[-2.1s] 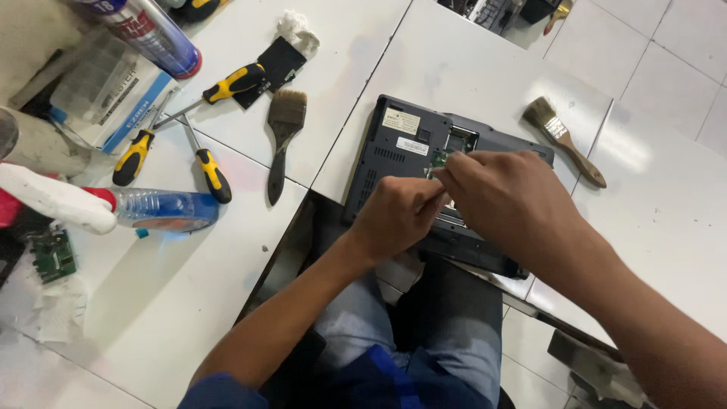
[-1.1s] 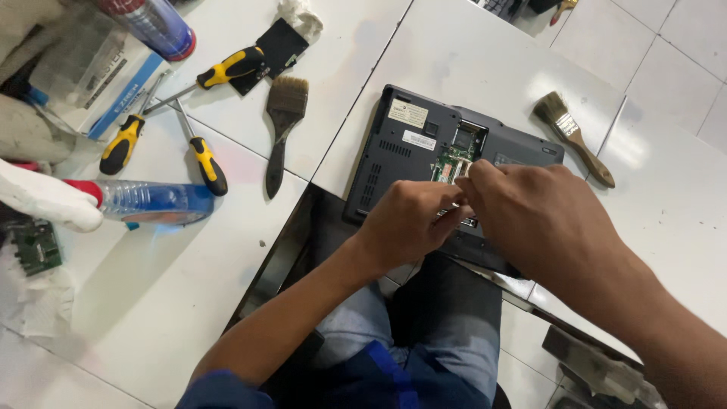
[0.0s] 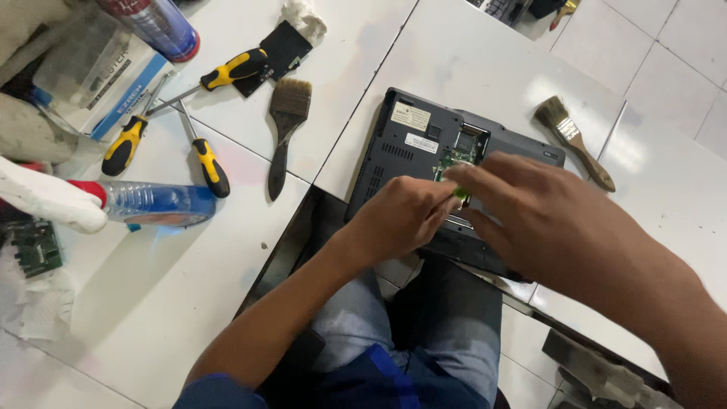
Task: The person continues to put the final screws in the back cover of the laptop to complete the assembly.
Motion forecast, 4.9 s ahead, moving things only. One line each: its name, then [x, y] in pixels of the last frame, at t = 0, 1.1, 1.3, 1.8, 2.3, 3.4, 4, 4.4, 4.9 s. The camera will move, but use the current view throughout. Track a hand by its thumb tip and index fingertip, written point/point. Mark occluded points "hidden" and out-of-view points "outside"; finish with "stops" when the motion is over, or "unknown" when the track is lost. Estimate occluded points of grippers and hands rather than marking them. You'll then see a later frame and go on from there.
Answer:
green-handled screwdriver: [461, 191] [482, 197] [467, 194] [531, 222] [474, 236] [426, 216] [433, 220] [440, 216] [423, 218]
left hand: [456, 206]/[453, 205] [463, 214]/[461, 202] [453, 230]/[460, 183] [394, 246]/[416, 180] [398, 239]/[417, 173] [415, 220]/[418, 214] [421, 227]/[431, 210] [417, 225]/[428, 216] [417, 227]/[418, 226]
right hand: [468, 224]/[449, 179] [458, 193]/[497, 211] [451, 214]/[455, 189] [515, 228]/[525, 214] [465, 245]/[471, 236] [412, 224]/[464, 234] [429, 248]/[417, 194] [424, 229]/[461, 232] [426, 252]/[408, 195]

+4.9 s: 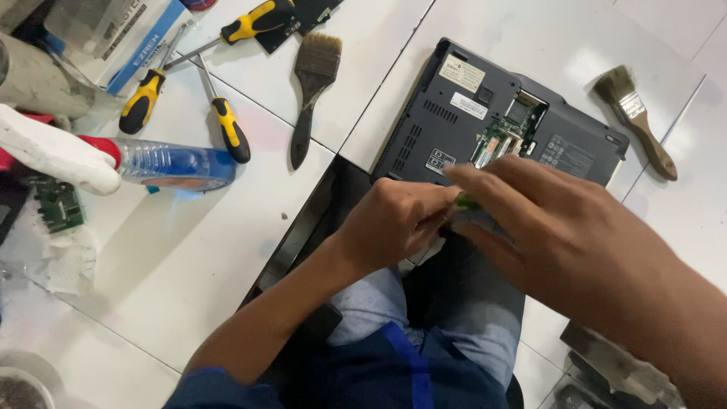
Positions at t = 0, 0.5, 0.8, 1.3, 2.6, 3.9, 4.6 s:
green-handled screwdriver: [463, 201] [459, 210] [477, 194] [476, 207] [462, 210] [477, 201] [485, 203]
left hand: [454, 209]/[455, 209] [443, 211]/[429, 221] [450, 206]/[456, 197] [466, 212]/[474, 203] [466, 212]/[453, 215] [506, 202]/[462, 214] [552, 213]/[491, 221]
right hand: [465, 239]/[451, 174] [469, 244]/[447, 202] [451, 201]/[497, 208] [462, 228]/[488, 216] [478, 255]/[450, 210] [464, 218]/[463, 208] [554, 141]/[559, 113]

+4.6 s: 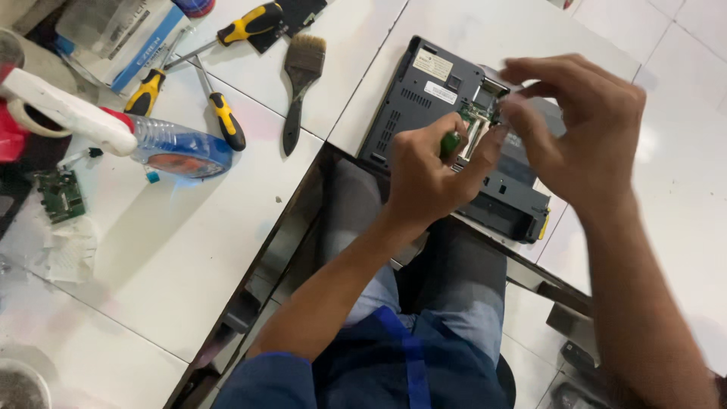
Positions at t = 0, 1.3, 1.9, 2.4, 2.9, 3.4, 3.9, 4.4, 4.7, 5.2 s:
green-handled screwdriver: [450, 144] hidden [444, 153] hidden hidden hidden hidden [441, 167] [445, 161] [453, 149]
left hand: [501, 140]/[458, 165] [466, 113]/[451, 174] [481, 140]/[467, 135] [466, 118]/[433, 173] [445, 149]/[456, 193] [451, 126]/[456, 152] [481, 125]/[471, 141] [468, 144]/[457, 186] [456, 145]/[458, 184] [490, 130]/[464, 148]
right hand: [503, 94]/[505, 71] [488, 134]/[515, 113] stops

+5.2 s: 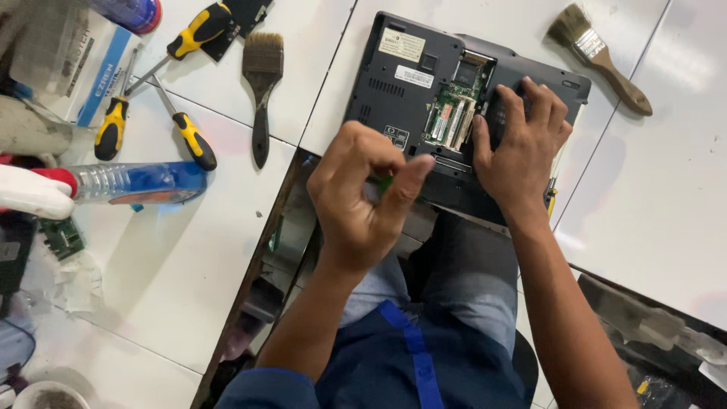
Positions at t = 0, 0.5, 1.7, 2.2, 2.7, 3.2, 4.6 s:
green-handled screwdriver: [387, 183] hidden hidden hidden hidden hidden [344, 144]
left hand: [424, 160]/[405, 177] [400, 171]/[418, 209] [336, 129]/[321, 173] [370, 111]/[380, 136] [356, 105]/[368, 135] [350, 116]/[360, 87] [383, 137]/[341, 113]

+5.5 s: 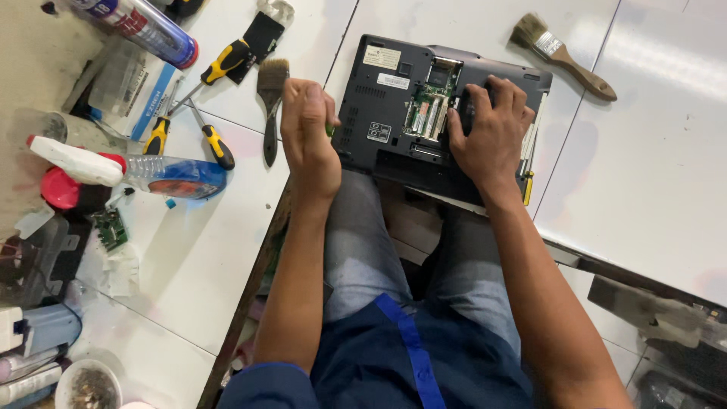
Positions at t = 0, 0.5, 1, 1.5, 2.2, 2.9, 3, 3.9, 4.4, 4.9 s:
green-handled screwdriver: [329, 128] [322, 130] [326, 126] [330, 122] [319, 112] [308, 103] hidden hidden hidden hidden
left hand: [310, 92]/[328, 117] [325, 107]/[314, 101] [322, 125]/[327, 143] [326, 83]/[317, 72] [315, 83]/[297, 59] [326, 89]/[342, 78] [311, 91]/[322, 117] [330, 97]/[323, 87] [334, 87]/[347, 66] [339, 99]/[321, 85]

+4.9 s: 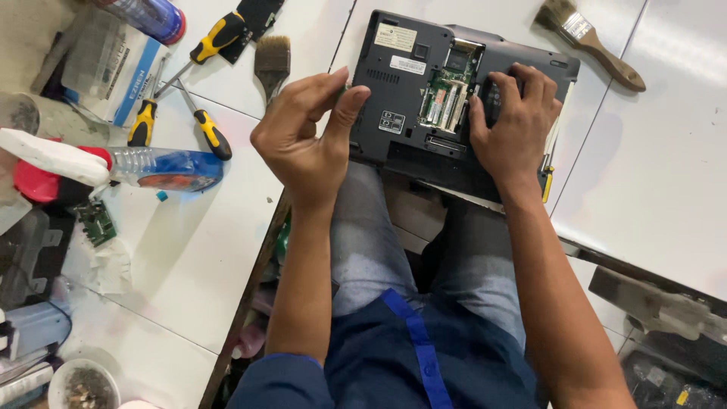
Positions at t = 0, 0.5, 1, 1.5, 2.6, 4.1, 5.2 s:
green-handled screwdriver: hidden hidden [349, 85] [355, 98] [332, 113] [302, 146] [293, 127]
left hand: [363, 93]/[343, 76] [342, 66]/[368, 87] [364, 80]/[346, 73] [356, 59]/[366, 45] [309, 64]/[322, 83] [253, 88]/[290, 134] [274, 93]/[289, 72]

